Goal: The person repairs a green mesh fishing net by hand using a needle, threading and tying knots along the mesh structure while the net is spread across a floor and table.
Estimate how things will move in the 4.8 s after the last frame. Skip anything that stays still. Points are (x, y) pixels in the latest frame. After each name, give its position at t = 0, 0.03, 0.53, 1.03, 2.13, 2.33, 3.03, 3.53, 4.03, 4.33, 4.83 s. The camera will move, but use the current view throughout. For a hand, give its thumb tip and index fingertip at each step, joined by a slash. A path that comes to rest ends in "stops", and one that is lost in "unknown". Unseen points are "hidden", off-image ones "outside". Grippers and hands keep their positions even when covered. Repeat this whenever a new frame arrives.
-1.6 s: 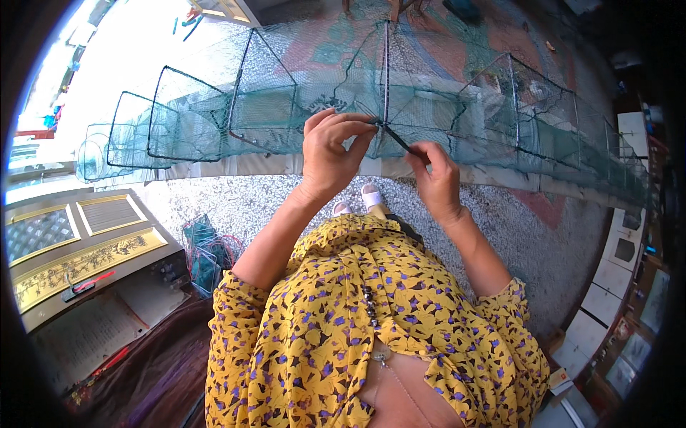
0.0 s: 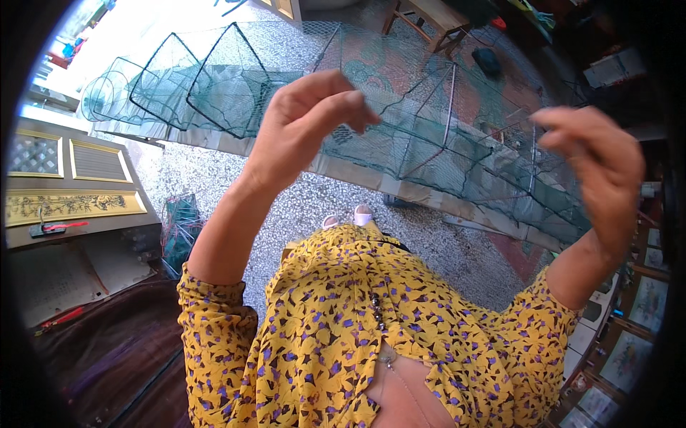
netting needle with green twine: hidden hidden (541, 23) (368, 105) (645, 173) (605, 211) (455, 166) (428, 129) (526, 146) (618, 180) (561, 124)
left hand: (376, 105)/(372, 126) (360, 102)/(358, 123) (315, 137)/(322, 150) (290, 121)/(298, 131) (413, 135)/(425, 113) (421, 145)/(421, 140) (438, 114)/(433, 120) (417, 106)/(411, 108) (383, 119)/(381, 109) (398, 143)/(406, 134) (370, 111)/(368, 121)
right hand: (573, 130)/(555, 109) (549, 131)/(532, 113) (580, 7)/(575, 4) (368, 104)/(366, 102) (625, 177)/(613, 179) unknown

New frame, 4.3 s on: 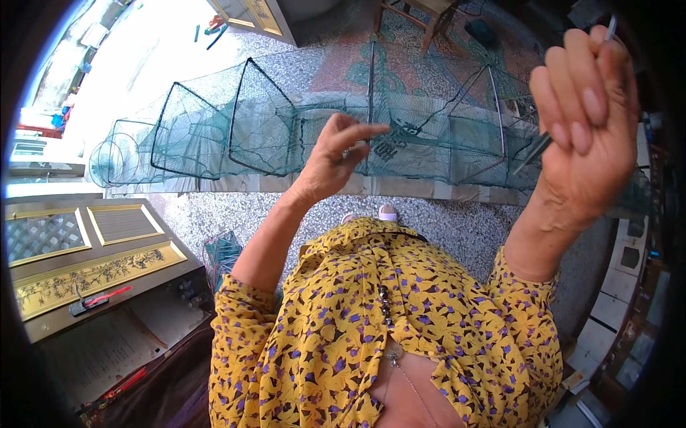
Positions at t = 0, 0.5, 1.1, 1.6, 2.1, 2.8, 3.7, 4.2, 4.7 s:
netting needle with green twine: (563, 112) (517, 72) (399, 97) (372, 112) (360, 98) (389, 138) (337, 146) (357, 141) (376, 136)
left hand: (370, 147)/(375, 135) (330, 129)/(332, 138) (344, 123)/(344, 118) (356, 121)/(340, 116) (343, 124)/(338, 121) (344, 143)/(332, 142) (316, 132)/(324, 136) (333, 149)/(335, 133) (315, 117)/(325, 126)
right hand: (622, 60)/(599, 43) (508, 62)/(503, 67) (372, 79)/(364, 74) (370, 119)/(365, 113) (347, 110)/(351, 106) (377, 140)/(376, 134) (339, 150)/(338, 139) (293, 147)/(302, 133) unknown

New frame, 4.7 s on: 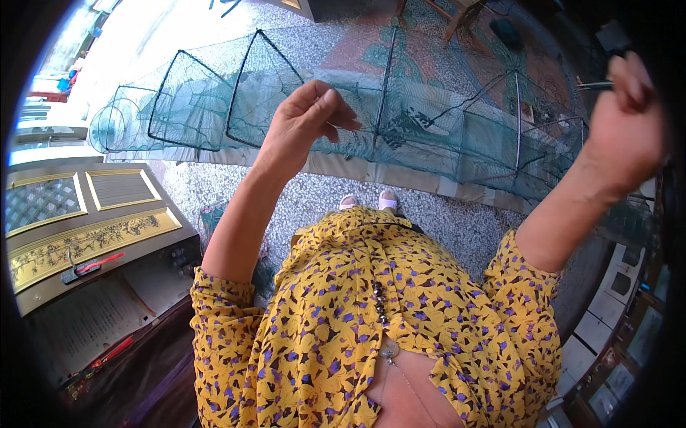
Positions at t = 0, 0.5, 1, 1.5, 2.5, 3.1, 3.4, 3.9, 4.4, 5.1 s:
netting needle with green twine: (393, 123) (414, 122) (374, 123) (430, 105) (630, 80) (414, 109) (400, 113) hidden hidden (407, 99)
left hand: (331, 96)/(340, 107) (345, 92)/(348, 105) (328, 93)/(328, 108) (332, 92)/(335, 106) (359, 92)/(363, 100) (346, 81)/(350, 95) (341, 83)/(344, 95) (352, 84)/(355, 90) (352, 79)/(357, 85) (350, 75)/(351, 86)

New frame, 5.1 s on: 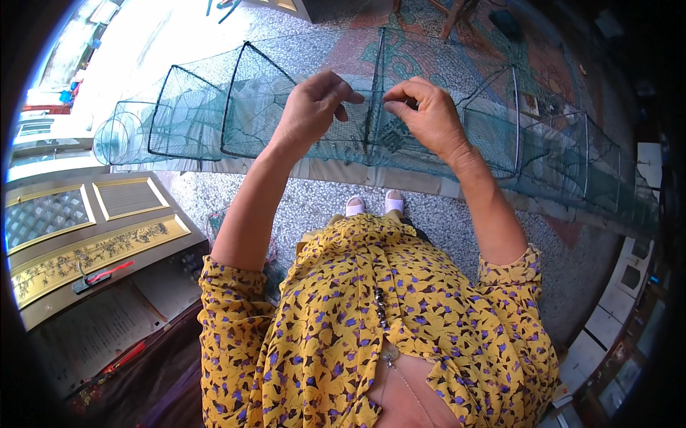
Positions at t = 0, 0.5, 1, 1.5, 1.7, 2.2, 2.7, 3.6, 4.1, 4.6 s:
netting needle with green twine: (405, 103) (371, 103) (448, 93) (557, 98) (601, 107) (598, 111) (595, 102) (624, 119) (622, 109) (606, 78)
left hand: (347, 82)/(349, 93) (327, 79)/(333, 86) (361, 98)/(352, 92) (354, 293)/(390, 243) unknown
right hand: (387, 105)/(390, 98) (351, 101)/(360, 94) unknown

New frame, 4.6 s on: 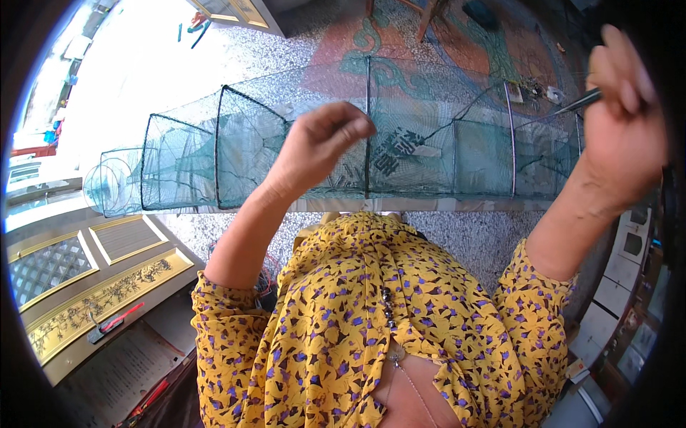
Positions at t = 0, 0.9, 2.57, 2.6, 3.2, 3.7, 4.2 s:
netting needle with green twine: (592, 97) (389, 127) (580, 88) (582, 88) (576, 96) (590, 95) (581, 91)
left hand: (367, 126)/(370, 128) (330, 106)/(335, 115) (493, 333)/(532, 292) (497, 338)/(540, 295) (480, 346)/(547, 288) (515, 357)/(601, 256) (392, 135)/(385, 127)

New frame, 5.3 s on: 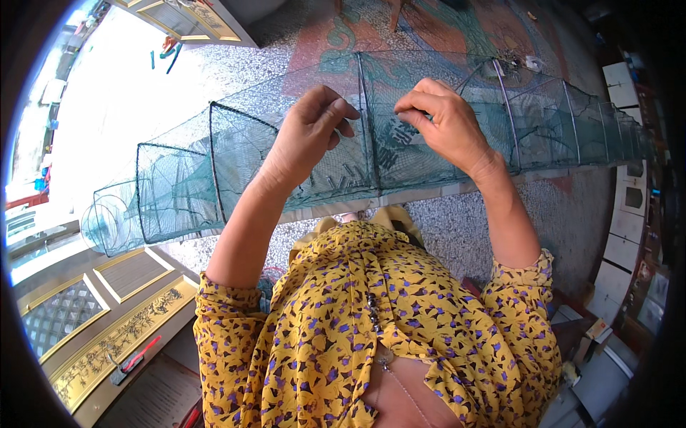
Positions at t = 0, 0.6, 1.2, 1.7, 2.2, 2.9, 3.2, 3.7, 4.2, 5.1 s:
netting needle with green twine: (420, 116) (361, 130) (523, 49) (398, 117) (367, 115) (465, 35) (477, 95) (412, 93) (372, 104) hidden
left hand: (343, 101)/(347, 111) (307, 111)/(314, 122) (349, 139)/(356, 133) (307, 103)/(315, 113) (299, 106)/(307, 117) (354, 129)/(356, 122) (323, 112)/(325, 120) (305, 88)/(311, 96) (306, 99)/(307, 109) (341, 109)/(346, 106)
right hand: (404, 116)/(404, 109) (343, 137)/(347, 124) (577, 2)/outside (383, 118)/(386, 114) (351, 126)/(355, 113) outside (465, 82)/(461, 83) (395, 100)/(398, 93) (359, 108)/(362, 97) unknown

